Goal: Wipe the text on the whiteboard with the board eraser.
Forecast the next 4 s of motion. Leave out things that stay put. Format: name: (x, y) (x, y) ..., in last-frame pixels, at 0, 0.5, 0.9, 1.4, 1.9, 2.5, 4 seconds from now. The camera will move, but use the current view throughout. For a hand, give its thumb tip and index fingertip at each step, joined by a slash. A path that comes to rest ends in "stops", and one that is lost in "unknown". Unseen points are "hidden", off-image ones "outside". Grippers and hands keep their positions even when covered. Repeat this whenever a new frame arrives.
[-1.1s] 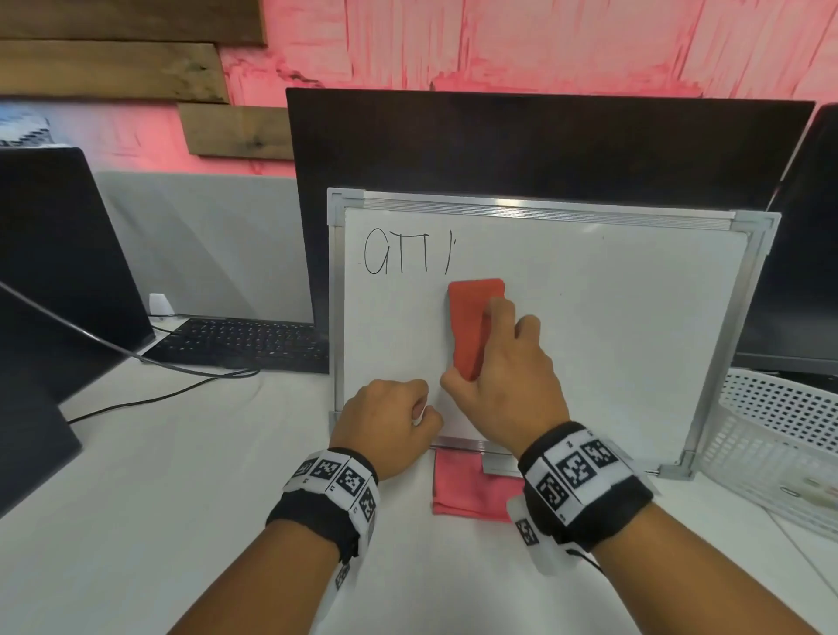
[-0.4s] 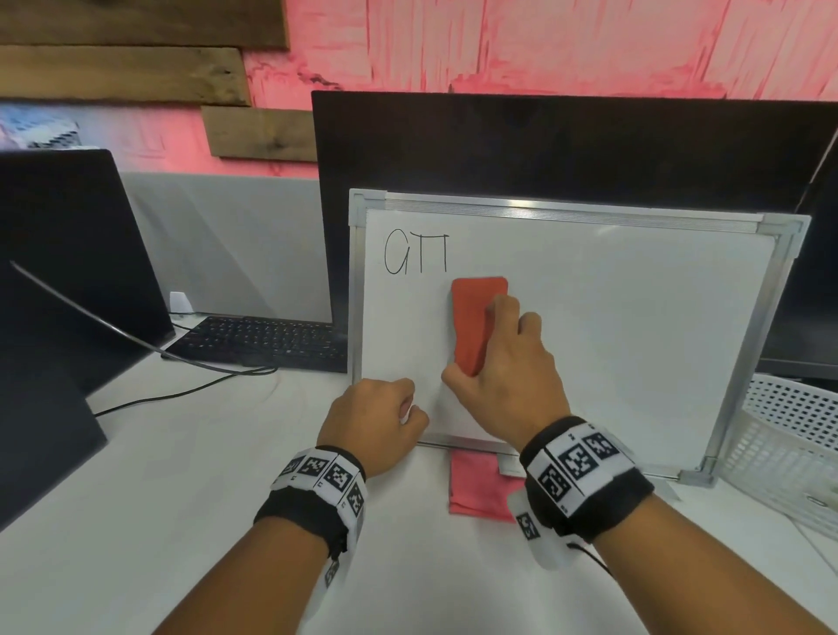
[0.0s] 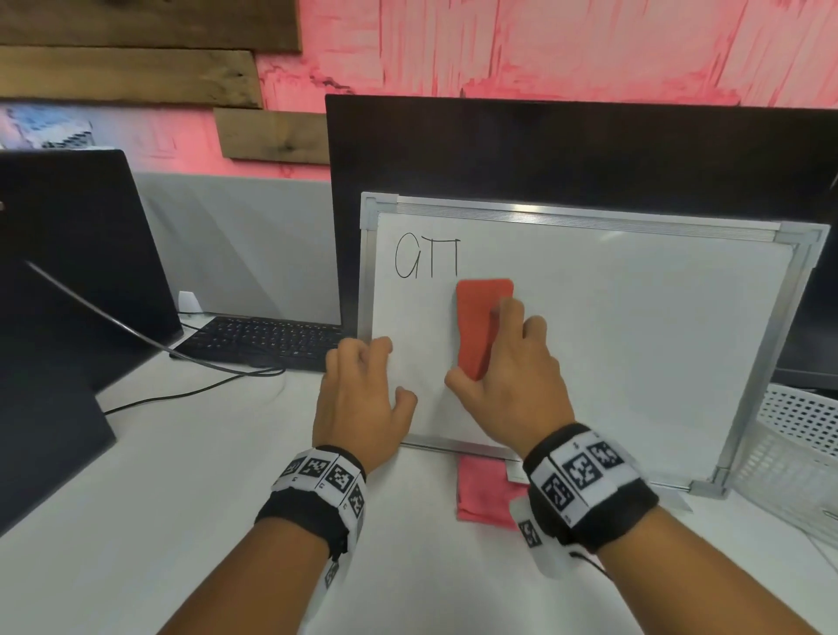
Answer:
red board eraser: (484, 329) (471, 290) (459, 288) (443, 297) (432, 327) (425, 308) (406, 303)
left hand: (402, 391)/(390, 357) (394, 386)/(377, 337) (392, 387)/(380, 339) (392, 389)/(381, 343) (393, 388)/(381, 345) (395, 390)/(380, 346) (355, 386)/(355, 336)
right hand: (454, 364)/(494, 305) (440, 327)/(484, 268) (428, 327)/(474, 271) (412, 339)/(457, 279) (405, 367)/(443, 306) (398, 349)/(437, 290) (377, 344)/(414, 285)

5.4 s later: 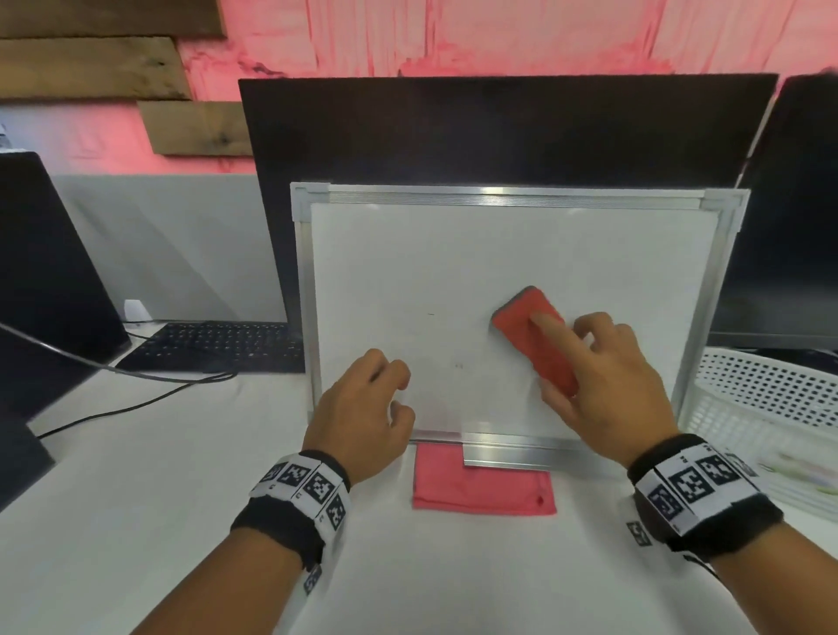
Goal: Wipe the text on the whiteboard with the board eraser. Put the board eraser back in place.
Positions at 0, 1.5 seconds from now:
red board eraser: (540, 340) (545, 459)
left hand: (394, 403)/(399, 392) (520, 458)/(510, 463)
right hand: (545, 388)/(538, 323) (568, 481)/(561, 463)

